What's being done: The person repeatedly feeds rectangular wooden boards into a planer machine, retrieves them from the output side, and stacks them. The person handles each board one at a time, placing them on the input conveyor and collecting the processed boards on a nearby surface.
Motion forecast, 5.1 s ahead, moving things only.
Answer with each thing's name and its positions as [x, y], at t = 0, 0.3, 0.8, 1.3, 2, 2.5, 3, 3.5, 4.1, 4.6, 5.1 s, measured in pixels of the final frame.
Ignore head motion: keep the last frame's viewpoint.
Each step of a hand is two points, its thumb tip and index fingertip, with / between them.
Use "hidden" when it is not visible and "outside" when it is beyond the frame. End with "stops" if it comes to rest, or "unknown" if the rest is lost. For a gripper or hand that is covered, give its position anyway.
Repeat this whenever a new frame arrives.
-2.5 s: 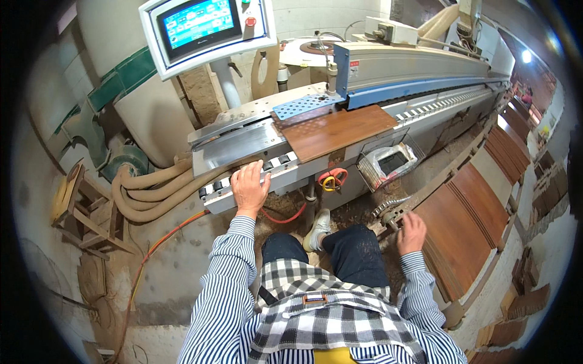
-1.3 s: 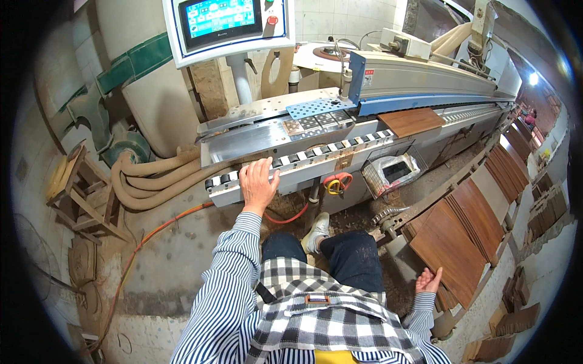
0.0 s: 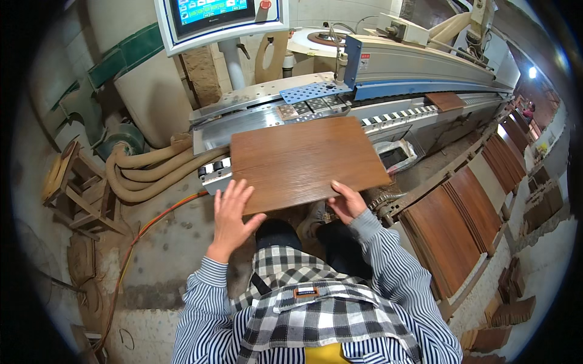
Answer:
brown wooden board: [305, 162] [272, 139] [273, 130] [283, 129] [300, 126] [331, 123] [448, 103] stops
brown wooden board: [443, 237] [443, 237] [443, 237] [443, 237] [443, 237] [443, 237] [450, 240] [445, 241] [434, 246] [379, 185] [283, 144]
left hand: [264, 215]/[251, 188] [235, 182]/[220, 164] [234, 172]/[213, 153] [231, 172]/[212, 152] [222, 175]/[213, 158] [269, 160]/[260, 142] [274, 160]/[271, 142] [272, 160]/[269, 143] [273, 161]/[269, 143] [289, 207]/[279, 174] [241, 190]/[225, 169]
right hand: [338, 184]/[335, 182] [327, 180]/[319, 171] [346, 257]/[346, 248] [347, 256]/[345, 248] [345, 257]/[345, 248] [359, 247]/[359, 238] [407, 226]/[406, 213] [434, 256]/[422, 258] [434, 271]/[428, 272] [400, 227]/[397, 222] [328, 168]/[320, 163]

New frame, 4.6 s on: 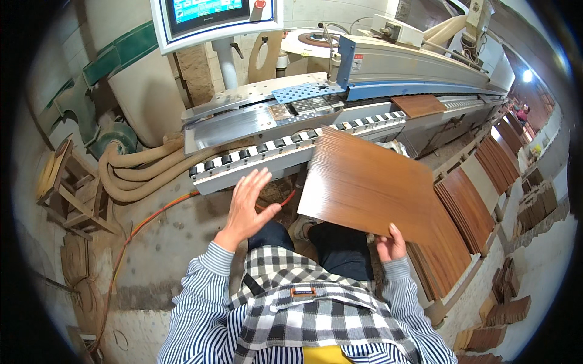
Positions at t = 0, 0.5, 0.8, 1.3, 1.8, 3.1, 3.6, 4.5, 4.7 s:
brown wooden board: [369, 185] [269, 144] [260, 131] [264, 130] [271, 130] [437, 99] stops
brown wooden board: [444, 250] [444, 250] [444, 250] [444, 250] [444, 250] [441, 238] [437, 238] [426, 244] [418, 233]
left hand: [278, 207]/[267, 175] [230, 190]/[214, 170] [225, 171]/[209, 153] [225, 170]/[204, 149] [215, 176]/[201, 155] [271, 160]/[264, 139] [271, 160]/[263, 140] [270, 162]/[263, 141] [268, 169]/[261, 147]
right hand: [391, 226]/[388, 221] [317, 167]/[309, 163] [335, 232]/[335, 218] [341, 256]/[340, 246] [341, 257]/[340, 246] [395, 223]/[398, 206] [392, 251]/[395, 246] [426, 269]/[422, 269] [421, 263]/[419, 262]

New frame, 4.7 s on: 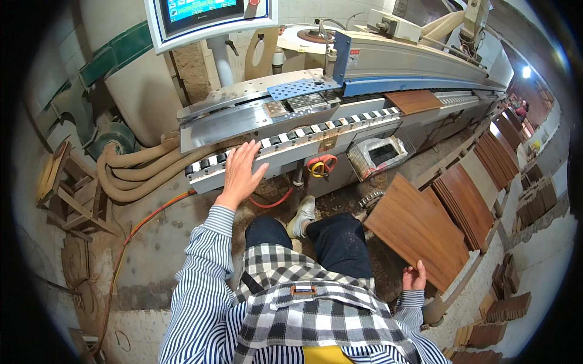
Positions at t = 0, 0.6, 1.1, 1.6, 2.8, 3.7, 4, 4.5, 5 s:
brown wooden board: [417, 231] [282, 157] [257, 130] [260, 129] [313, 119] [383, 107] stops
brown wooden board: hidden [433, 238] [433, 238] [433, 238] [433, 238] [436, 240] [434, 240] [423, 243] [382, 191]
left hand: [266, 167]/[259, 144] [246, 208]/[234, 185] [222, 168]/[207, 151] [221, 168]/[199, 149] [268, 153]/[255, 133] [268, 160]/[264, 138] unknown
right hand: [421, 262]/[419, 261] [315, 177]/[310, 178] [337, 236]/[336, 224] [342, 254]/[343, 242] [347, 250]/[348, 239] [399, 250]/[398, 248] [422, 253]/[412, 255] [421, 265]/[416, 265] [397, 235]/[395, 229]

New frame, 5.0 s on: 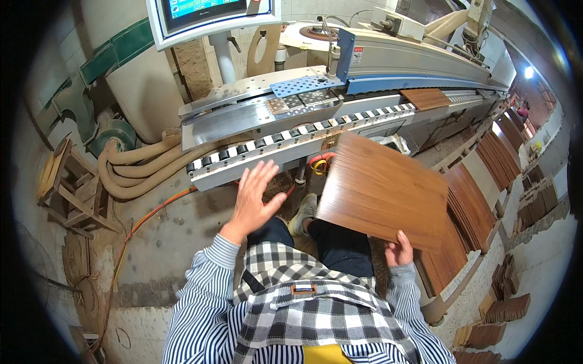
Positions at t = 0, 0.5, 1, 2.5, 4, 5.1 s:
brown wooden board: [384, 189] [269, 144] [262, 125] [309, 116] [465, 93] [465, 93]
brown wooden board: [444, 257] [444, 257] [444, 257] [444, 257] [432, 238] [380, 187]
left hand: [283, 197]/[275, 167] [237, 193]/[223, 173] [229, 164]/[208, 147] [255, 155]/[236, 136] [271, 153]/[263, 135] [283, 196]/[273, 164]
right hand: [399, 233]/[397, 228] [311, 164]/[302, 164] [339, 250]/[340, 237] [340, 252]/[339, 243] [409, 252]/[401, 254] [395, 232]/[393, 227]

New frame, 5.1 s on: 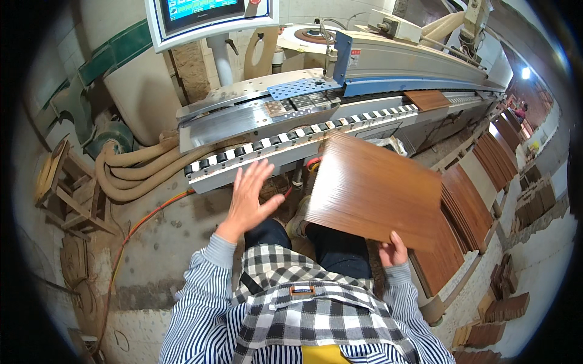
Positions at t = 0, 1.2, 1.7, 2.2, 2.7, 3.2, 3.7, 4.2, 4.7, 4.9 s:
brown wooden board: [377, 189] [264, 129] [270, 127] [295, 121] [429, 99] stops
brown wooden board: [440, 257] [440, 257] [440, 257] [440, 257] [440, 257] [434, 236] [429, 243] [423, 245] [377, 189] [307, 177]
left hand: [280, 198]/[271, 166] [222, 167]/[203, 148] [212, 172]/[198, 153] [236, 163]/[225, 145] [266, 157]/[257, 137] [264, 158]/[257, 139] [265, 157]/[258, 138] [264, 158]/[258, 139] [278, 202]/[269, 170] [270, 220]/[257, 185]
right hand: [392, 234]/[390, 229] [340, 252]/[340, 241] unknown

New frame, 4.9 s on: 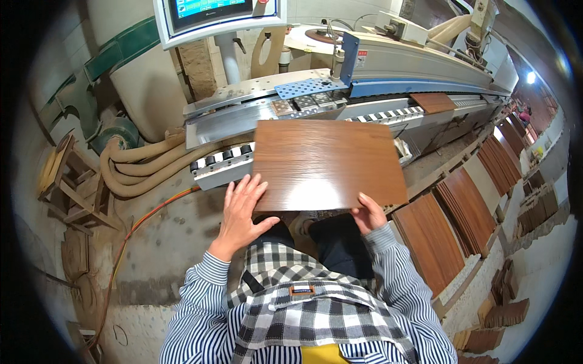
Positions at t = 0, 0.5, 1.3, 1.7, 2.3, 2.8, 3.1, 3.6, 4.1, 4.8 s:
brown wooden board: [328, 165] [263, 130] [273, 128] [276, 127] [320, 120] [367, 111] stops
brown wooden board: [430, 241] [430, 241] [430, 241] [430, 241] [430, 241] [435, 237] [434, 239] [431, 243] [421, 245] [349, 170]
left hand: [274, 218]/[262, 184] [224, 171]/[211, 154] [221, 167]/[201, 145] [214, 169]/[201, 150] [266, 153]/[255, 132] [270, 157]/[262, 136] [269, 157]/[261, 136] [270, 156]/[261, 136] [269, 157]/[261, 136] [286, 220]/[277, 184]
right hand: [360, 195]/[356, 191] [325, 192]/[317, 182] [341, 252]/[341, 243] [341, 252]/[341, 243] [347, 248]/[347, 238] [393, 226]/[394, 209] [391, 239]/[393, 227] [421, 259]/[411, 260] [420, 270]/[413, 270] [373, 209]/[371, 205]

